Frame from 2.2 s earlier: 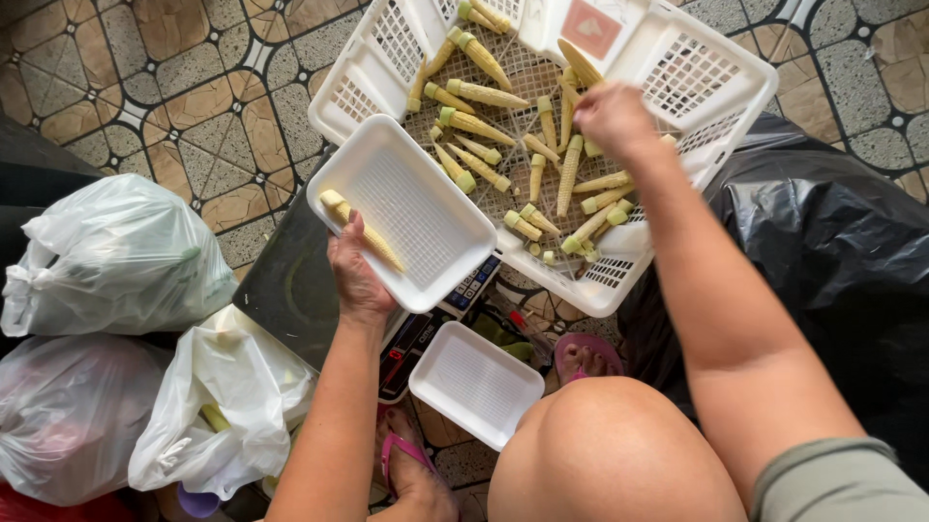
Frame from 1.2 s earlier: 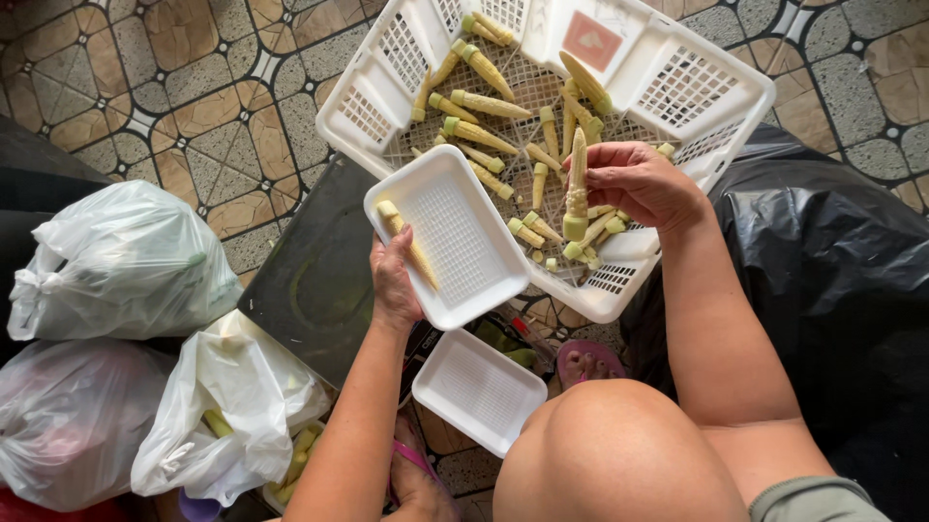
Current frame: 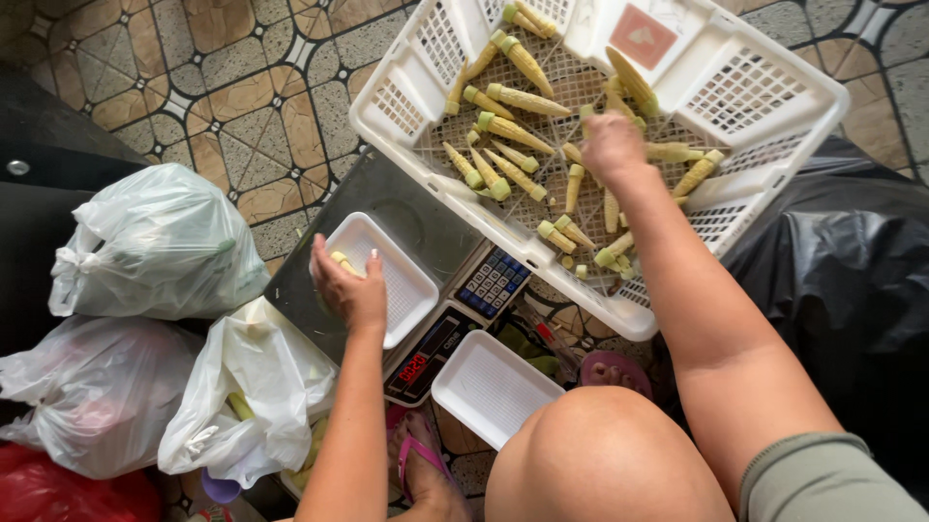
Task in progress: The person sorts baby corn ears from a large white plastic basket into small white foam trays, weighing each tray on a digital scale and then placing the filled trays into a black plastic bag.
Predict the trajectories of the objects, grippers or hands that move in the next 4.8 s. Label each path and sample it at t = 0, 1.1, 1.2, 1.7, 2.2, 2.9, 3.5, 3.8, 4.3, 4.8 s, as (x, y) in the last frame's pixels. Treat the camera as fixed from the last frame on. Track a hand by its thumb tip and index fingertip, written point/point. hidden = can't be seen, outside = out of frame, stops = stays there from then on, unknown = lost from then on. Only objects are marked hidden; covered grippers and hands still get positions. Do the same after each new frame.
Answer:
baby corn ear with green stem: (589, 123) (542, 221) (529, 218) (372, 264) hidden hidden hidden hidden (399, 259) (399, 259)
yellow baby corn ear: hidden hidden hidden hidden hidden hidden hidden hidden (549, 112) (580, 158)
left hand: (377, 259)/(320, 237) (533, 214)/(517, 191) (524, 212)/(505, 198) (362, 254)/(353, 243) (418, 125)/(386, 87) (383, 132)/(361, 79) (376, 128)/(358, 78) (382, 124)/(362, 77) (525, 103)/(509, 29) (578, 170)/(570, 128)
right hand: (588, 148)/(582, 134) (529, 239)/(528, 195) (531, 239)/(529, 209) (751, 81)/(757, 68) (588, 66)/(583, 57) (516, 27)/(509, 12) (486, 82)/(481, 80) (484, 85)/(483, 86) (518, 94)/(504, 100) (585, 183)/(582, 153)

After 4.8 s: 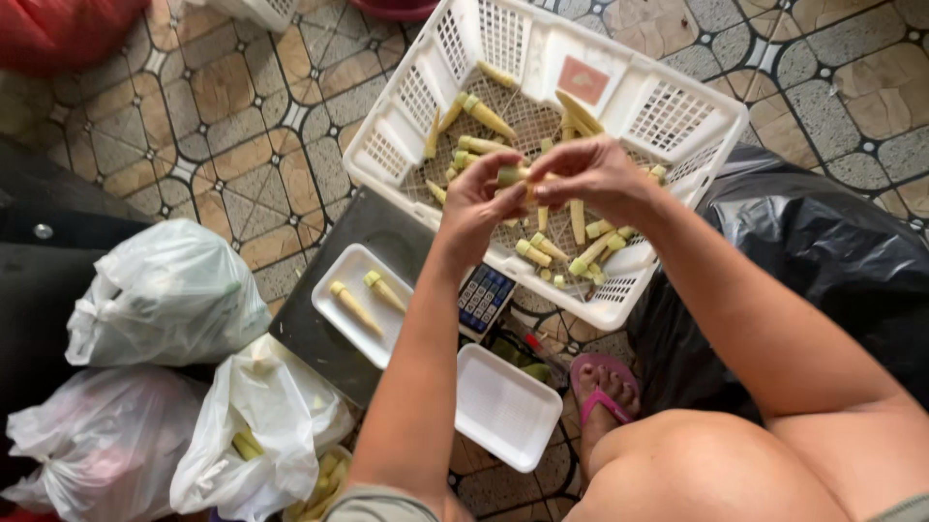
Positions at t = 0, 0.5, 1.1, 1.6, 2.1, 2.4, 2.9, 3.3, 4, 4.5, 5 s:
baby corn ear with green stem: (385, 290) (385, 290) (385, 290) (385, 290) (385, 290) (385, 290) (385, 290) (385, 290) (406, 262) (533, 243) (540, 205)
yellow baby corn ear: (528, 178) (536, 187) (543, 210) (542, 217) (544, 229) (537, 240) (394, 283) (393, 304) (391, 341) stops
small baby corn ear with green stem: hidden hidden (535, 223) (546, 250) (544, 254) (536, 260) (446, 296) (392, 318) (388, 318) stops
left hand: (527, 187)/(517, 156) (532, 197)/(526, 179) (537, 211)/(520, 202) (534, 220)/(524, 218) (533, 232)/(524, 230) (527, 239)/(515, 234) (379, 280)/(382, 265) (387, 299)/(370, 285) (392, 248)/(372, 236) (519, 230)/(509, 229) (533, 230)/(532, 228)
right hand: (535, 197)/(529, 174) (530, 204)/(524, 172) (559, 208)/(564, 175) (573, 195)/(575, 192) (555, 227)/(559, 239) (578, 201)/(575, 191) (581, 216)/(578, 207) (578, 222)/(576, 215) (560, 225)/(555, 212) (538, 258)/(533, 233) (572, 211)/(567, 204)

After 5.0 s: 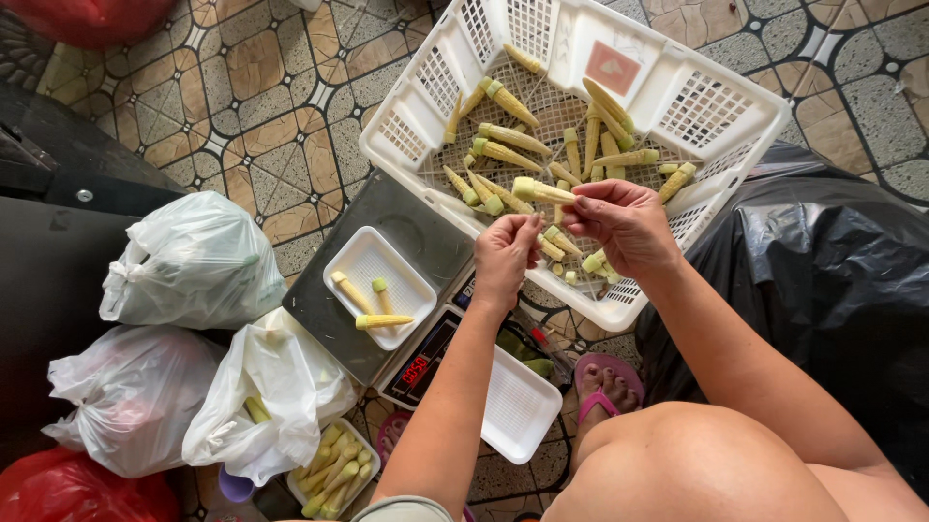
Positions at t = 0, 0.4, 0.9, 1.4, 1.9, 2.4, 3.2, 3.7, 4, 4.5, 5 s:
baby corn ear with green stem: (547, 193) (542, 216) (550, 221) (573, 196) (549, 211) (531, 220) (544, 215) (449, 218) (384, 283) (396, 269) (396, 269)
left hand: (537, 218)/(537, 216) (536, 218)/(525, 195) (540, 220)/(531, 200) (537, 221)/(529, 205) (538, 210)/(534, 195) (539, 212)/(525, 206) (530, 214)/(525, 214) (434, 215)/(431, 226) (378, 272)/(374, 283) (499, 248)/(481, 219) (552, 288)/(536, 263)
right hand: (579, 201)/(575, 193) (554, 224)/(553, 205) (588, 192)/(587, 198) (574, 208)/(565, 199) (570, 217)/(558, 209) (551, 235)/(547, 219) (582, 205)/(580, 199) (585, 210)/(578, 191) (586, 212)/(583, 193) (617, 142)/(614, 127) (618, 141)/(611, 125)

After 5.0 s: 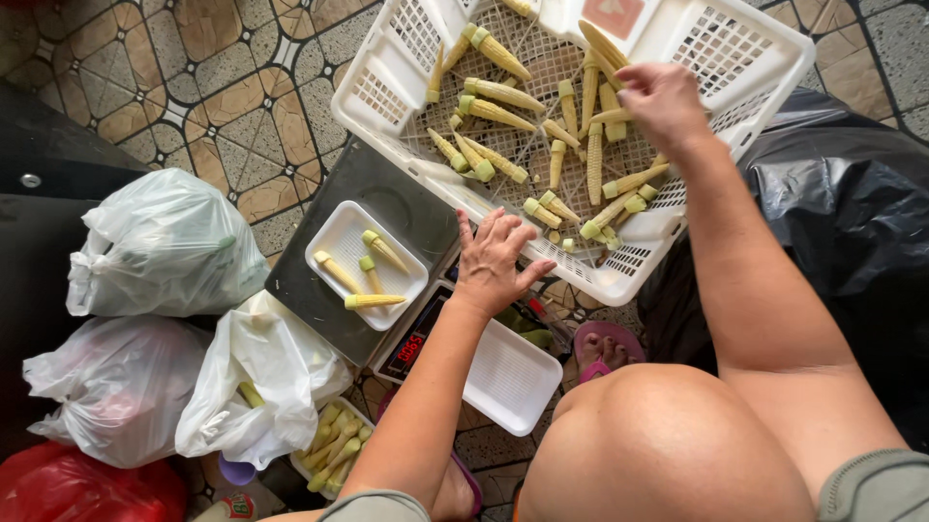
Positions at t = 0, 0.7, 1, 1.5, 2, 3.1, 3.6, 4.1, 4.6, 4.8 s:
long baby corn ear: (613, 116) (613, 116) (613, 116) (613, 116) (613, 116) (613, 116) (613, 116) (638, 112) (665, 124) (665, 124)
slim baby corn ear: hidden hidden hidden hidden hidden (532, 200) (489, 190) (378, 262) stops
left hand: (554, 265)/(535, 238) (546, 261)/(527, 236) (545, 262)/(526, 237) (549, 262)/(523, 238) (548, 262)/(524, 236) (545, 233)/(527, 189) (477, 201)/(468, 191) (367, 260)/(355, 239) (380, 253)/(367, 235) (385, 251)/(369, 237)
right hand: (624, 96)/(617, 78) (695, 80)/(686, 66) (671, 99)/(662, 85) (604, 182)/(595, 184) (593, 153)/(582, 132) (538, 210)/(521, 190) (559, 149)/(557, 148) (609, 125)/(597, 107) (566, 136)/(575, 131) (573, 138)/(585, 132)

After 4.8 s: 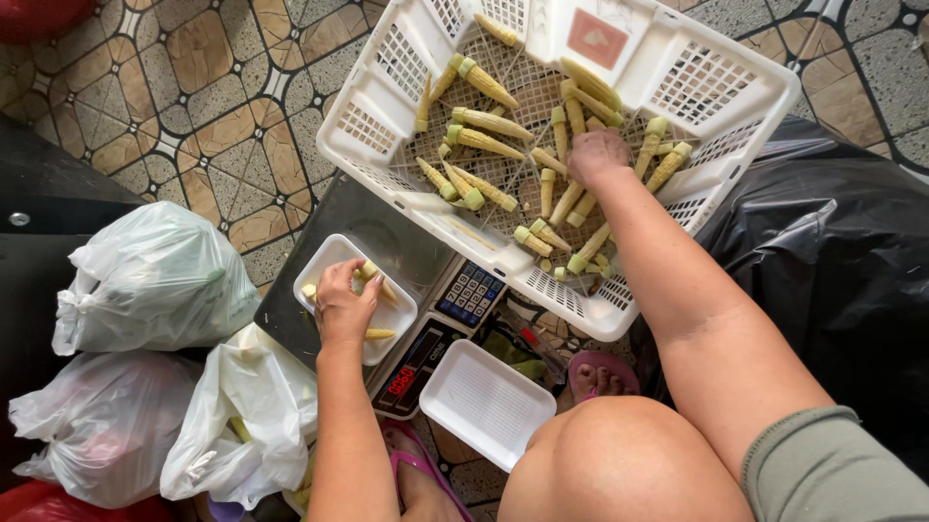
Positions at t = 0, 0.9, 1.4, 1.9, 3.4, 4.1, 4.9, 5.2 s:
large baby corn ear: (573, 112) (577, 115) (537, 202) (549, 267) (349, 303) (353, 306) (342, 300) (342, 300)
left hand: (379, 278)/(362, 265) (372, 262)/(348, 246) (509, 246)/(473, 187) (554, 266)/(528, 224) (337, 285)/(320, 281) (345, 284)/(325, 276) (396, 247)/(371, 219) (408, 251)/(389, 225)
right hand: (566, 159)/(578, 153) (580, 140)/(585, 139) (606, 201)/(596, 191) (553, 273)/(544, 250) (605, 196)/(599, 190) (615, 196)/(612, 186) (588, 222)/(589, 225) (577, 242)/(581, 243)

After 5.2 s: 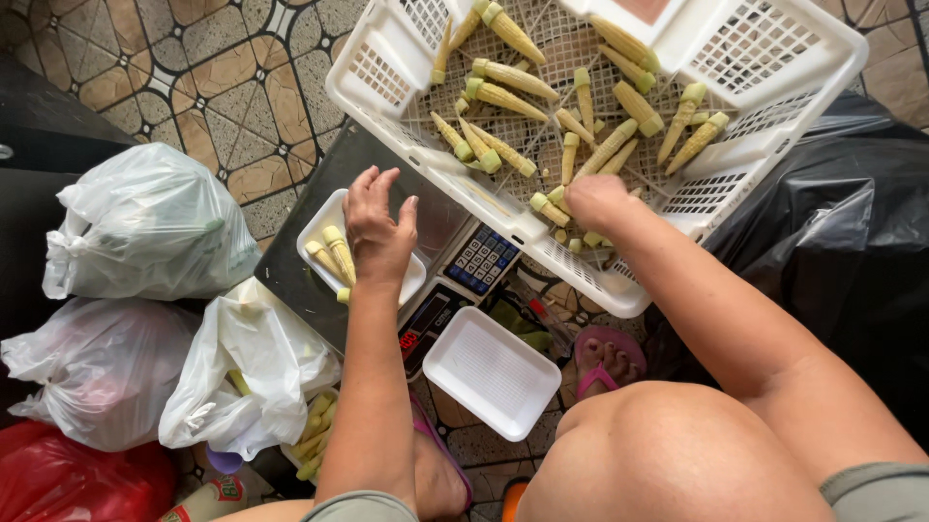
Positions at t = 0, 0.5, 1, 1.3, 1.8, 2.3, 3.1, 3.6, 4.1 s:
small knife: (539, 309) (539, 309) (532, 268) (530, 276) (708, 262) (787, 334) (924, 460) outside outside
black plastic bag: (827, 254) (827, 254) (827, 254) (827, 254) (827, 254) (827, 254) (827, 254) (874, 285) (783, 297)
left hand: (413, 200)/(394, 171) (368, 201)/(345, 175) (346, 211)/(317, 178) (251, 254)/(206, 207) (312, 343)/(282, 273) (501, 338)/(502, 302) (452, 346)/(446, 306) outside/(873, 372) (756, 337)/(799, 319)
right hand: (587, 205)/(590, 206) (566, 268)/(556, 264) (537, 288)/(543, 275) (547, 299)/(545, 288) (683, 290)/(689, 271) (761, 505)/(773, 470) (876, 437)/(880, 414) outside outside

